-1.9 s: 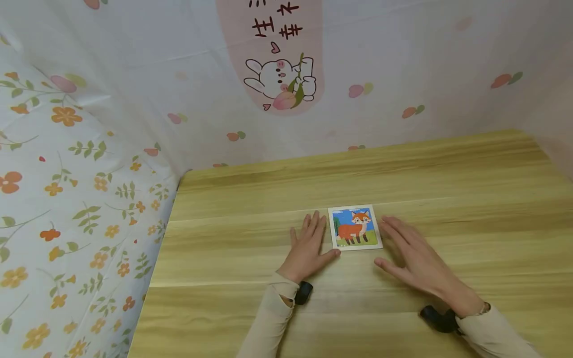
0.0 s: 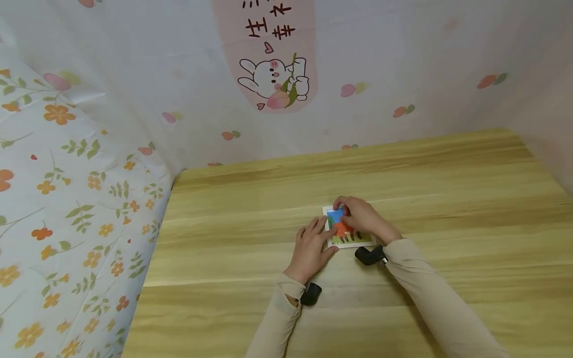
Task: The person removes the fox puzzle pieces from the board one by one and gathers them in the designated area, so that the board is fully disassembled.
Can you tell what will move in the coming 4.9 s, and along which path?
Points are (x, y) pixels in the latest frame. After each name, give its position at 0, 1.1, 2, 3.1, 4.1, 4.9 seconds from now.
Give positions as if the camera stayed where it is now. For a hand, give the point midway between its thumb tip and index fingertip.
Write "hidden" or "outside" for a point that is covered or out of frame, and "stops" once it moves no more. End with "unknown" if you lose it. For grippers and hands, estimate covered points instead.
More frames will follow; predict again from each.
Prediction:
blue sky and treetop corner puzzle piece: (333, 215) (334, 215) (336, 213) (376, 210) stops
right hand: (342, 215) (341, 214) (342, 214) (385, 209) (381, 210) (384, 202)

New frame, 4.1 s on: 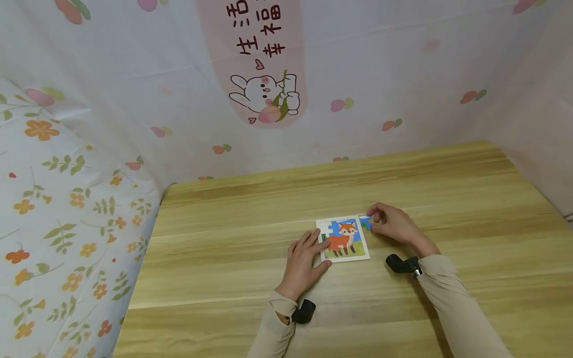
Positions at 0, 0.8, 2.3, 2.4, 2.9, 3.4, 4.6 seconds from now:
right hand: (373, 222) (376, 214) (347, 226) (346, 226) (346, 225) (346, 226) (352, 221)

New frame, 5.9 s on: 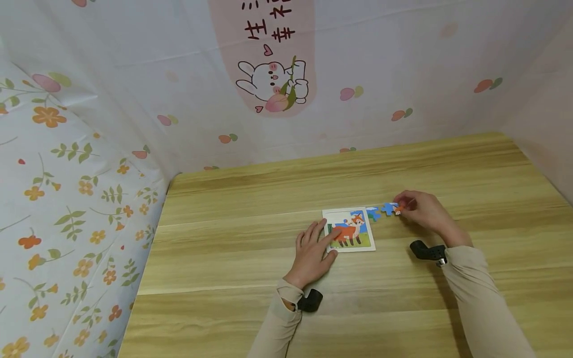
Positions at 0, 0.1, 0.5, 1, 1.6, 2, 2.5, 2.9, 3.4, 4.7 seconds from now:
right hand: (403, 208) (403, 209) (402, 209) (400, 209) (402, 207) (403, 208) (399, 209) (399, 207) (398, 205) (382, 206)

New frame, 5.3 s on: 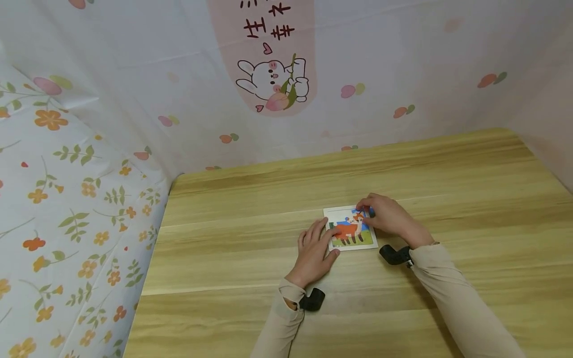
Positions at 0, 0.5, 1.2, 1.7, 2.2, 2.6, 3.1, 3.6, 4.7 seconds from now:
fox face corner puzzle piece: (360, 214) (360, 213) (361, 212) (388, 204) (408, 204) (407, 206) (408, 208) stops
right hand: (364, 217) (364, 216) (366, 212) (395, 203) (417, 203) (416, 205) (416, 208) stops

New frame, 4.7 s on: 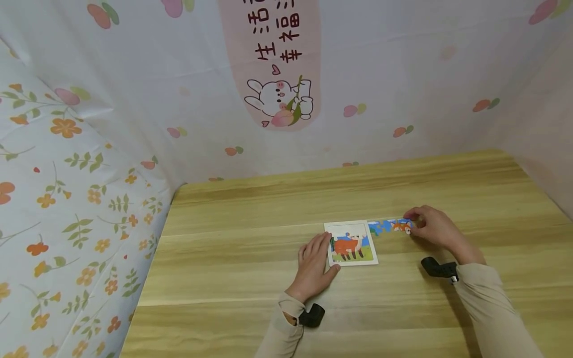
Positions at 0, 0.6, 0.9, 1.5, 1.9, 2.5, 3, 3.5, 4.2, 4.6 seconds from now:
right hand: (412, 226) (411, 223) (413, 222) (413, 223) (418, 220) (413, 220) (413, 220) (414, 216) (356, 238) (345, 242)

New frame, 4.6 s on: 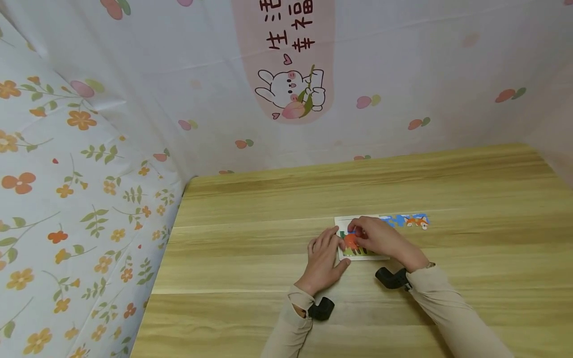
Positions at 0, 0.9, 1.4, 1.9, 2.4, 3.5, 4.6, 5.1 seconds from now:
left hand: (350, 256) (348, 248) (347, 243) (345, 239) stops

